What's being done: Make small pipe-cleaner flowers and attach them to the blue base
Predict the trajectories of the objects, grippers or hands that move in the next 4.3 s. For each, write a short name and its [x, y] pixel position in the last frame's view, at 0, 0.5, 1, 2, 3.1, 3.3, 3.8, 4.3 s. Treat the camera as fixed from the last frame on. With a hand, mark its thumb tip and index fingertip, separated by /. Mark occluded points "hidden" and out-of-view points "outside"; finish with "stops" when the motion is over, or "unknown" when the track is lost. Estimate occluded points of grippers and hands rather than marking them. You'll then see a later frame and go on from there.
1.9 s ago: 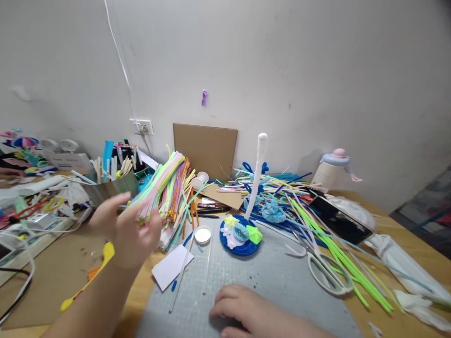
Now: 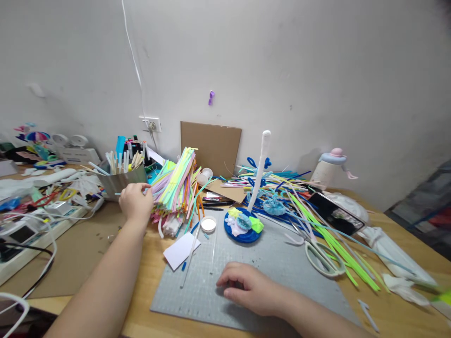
light purple pipe cleaner: hidden hidden hidden [156, 160] [279, 232] [298, 238] [274, 240] [315, 293]
left hand: [150, 190]/[150, 188] [162, 188]/[159, 187] [161, 175]/[160, 175] [165, 240]/[167, 230] [237, 232]/[232, 235] [238, 262]/[234, 267] [236, 276]/[233, 282] [229, 274]/[228, 279]
right hand: [227, 296]/[219, 291] [176, 227]/[166, 226] [159, 197]/[155, 188] [161, 211]/[149, 204] [268, 227]/[268, 231] [277, 237]/[278, 240] [257, 297]/[245, 284] [255, 268]/[252, 271]

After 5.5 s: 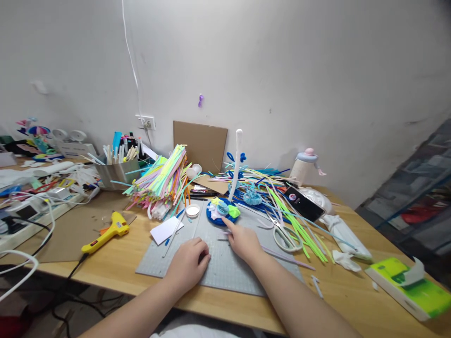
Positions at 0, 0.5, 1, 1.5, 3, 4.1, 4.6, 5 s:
light purple pipe cleaner: [269, 253] [269, 253] [264, 252] [270, 255] [224, 226] [223, 240] [224, 236] [220, 224]
translucent glue stick: [197, 224] [197, 224] [197, 216] [193, 221] [226, 222] [226, 227] [236, 254] [225, 224]
left hand: [207, 256]/[208, 258] [205, 252]/[208, 252] [206, 252]/[206, 241] [182, 226]/[183, 220] [223, 224]/[219, 229] [224, 226]/[218, 237] [225, 249]/[219, 252] [222, 222]/[216, 228]
right hand: [231, 235]/[224, 218] [234, 232]/[227, 220] [220, 255]/[219, 249] [221, 247]/[221, 250] [221, 223]/[222, 230] [221, 232]/[221, 242] [229, 240]/[231, 245] [226, 233]/[225, 240]

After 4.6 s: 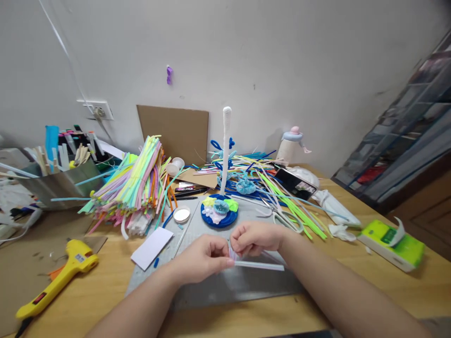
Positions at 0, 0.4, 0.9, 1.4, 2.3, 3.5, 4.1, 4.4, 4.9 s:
light purple pipe cleaner: [234, 252] [227, 236] [231, 253] [225, 237] [229, 254] [222, 230] [229, 239] [229, 238] [243, 253]
translucent glue stick: [248, 265] [226, 229] [247, 264] [225, 232] [243, 255] [216, 240] [220, 246] [224, 250] [228, 249]
left hand: [235, 265]/[227, 268] [225, 230]/[217, 237] [235, 262]/[227, 267] [222, 232]/[217, 241] [231, 255]/[224, 261] [221, 226]/[221, 234] [224, 233]/[226, 237] [224, 233]/[227, 237] [232, 241]/[228, 242]
right hand: [236, 250]/[240, 254] [233, 243]/[232, 252] [231, 255]/[235, 258] [231, 241]/[231, 248] [229, 252]/[231, 254] [224, 228]/[225, 237] [232, 246]/[224, 242] [233, 242]/[228, 242] [233, 237]/[232, 241]

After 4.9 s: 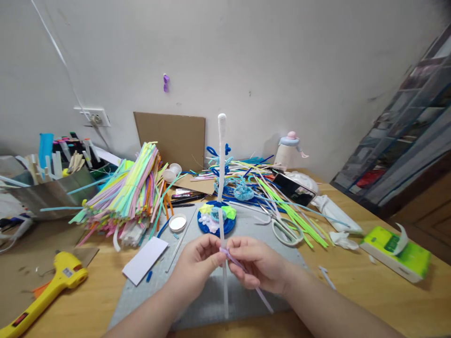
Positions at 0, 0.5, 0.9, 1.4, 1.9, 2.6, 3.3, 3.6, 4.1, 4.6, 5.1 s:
light purple pipe cleaner: [240, 267] [240, 247] [243, 242] [254, 246] [244, 231] [267, 231] [258, 228] [250, 242] [237, 232] [231, 233] [227, 250]
translucent glue stick: [224, 263] [220, 267] [229, 238] [235, 246] [219, 240] [213, 243] [187, 239] [190, 233] [195, 221] stops
left hand: [228, 253]/[224, 254] [229, 252]/[226, 253] [231, 249]/[223, 252] [228, 255]/[220, 260] [211, 246]/[206, 256] [202, 240]/[202, 251] [191, 231]/[193, 227] [220, 246]/[217, 233] [219, 236]/[216, 233] [219, 239]/[219, 234] [230, 250]/[229, 246]
right hand: [229, 249]/[228, 253] [227, 253]/[228, 263] [230, 243]/[229, 244] [228, 248]/[231, 246] [233, 236]/[231, 229] [237, 234]/[237, 233] [237, 225]/[237, 225] [229, 240]/[230, 241] [243, 230]/[239, 228] [240, 235]/[249, 253] [237, 253]/[249, 261]

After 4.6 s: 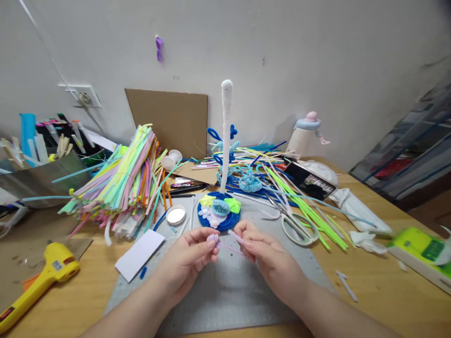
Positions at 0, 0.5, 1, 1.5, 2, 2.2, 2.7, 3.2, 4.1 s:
light purple pipe cleaner: [233, 236] [227, 255] [227, 264] [230, 256] [223, 259] [221, 266] [217, 246] [225, 230] [237, 237]
left hand: [218, 242]/[219, 234] [231, 258]/[230, 250] [236, 270]/[233, 260] [227, 259]/[228, 260] [226, 257]/[226, 255] [228, 258]/[226, 257] [228, 254]/[223, 246] [221, 243]/[215, 242] [226, 252]/[218, 250]
right hand: [243, 239]/[254, 261] [239, 261]/[254, 271] [231, 259]/[241, 275] [235, 239]/[236, 243] [230, 243]/[234, 248] [228, 245]/[230, 250] [220, 257]/[225, 273] [242, 224]/[242, 228] [238, 238]/[239, 244]

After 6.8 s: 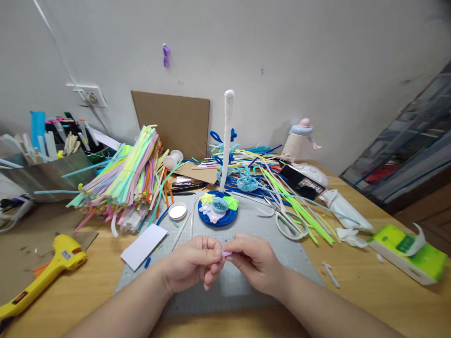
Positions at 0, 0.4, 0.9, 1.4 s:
light purple pipe cleaner: [227, 253] [227, 249] [252, 252] [231, 239]
left hand: [225, 254]/[220, 263] [229, 250]/[220, 255] stops
right hand: [230, 258]/[220, 256] [231, 255]/[226, 265] [228, 251]/[223, 247] [225, 244]/[233, 259]

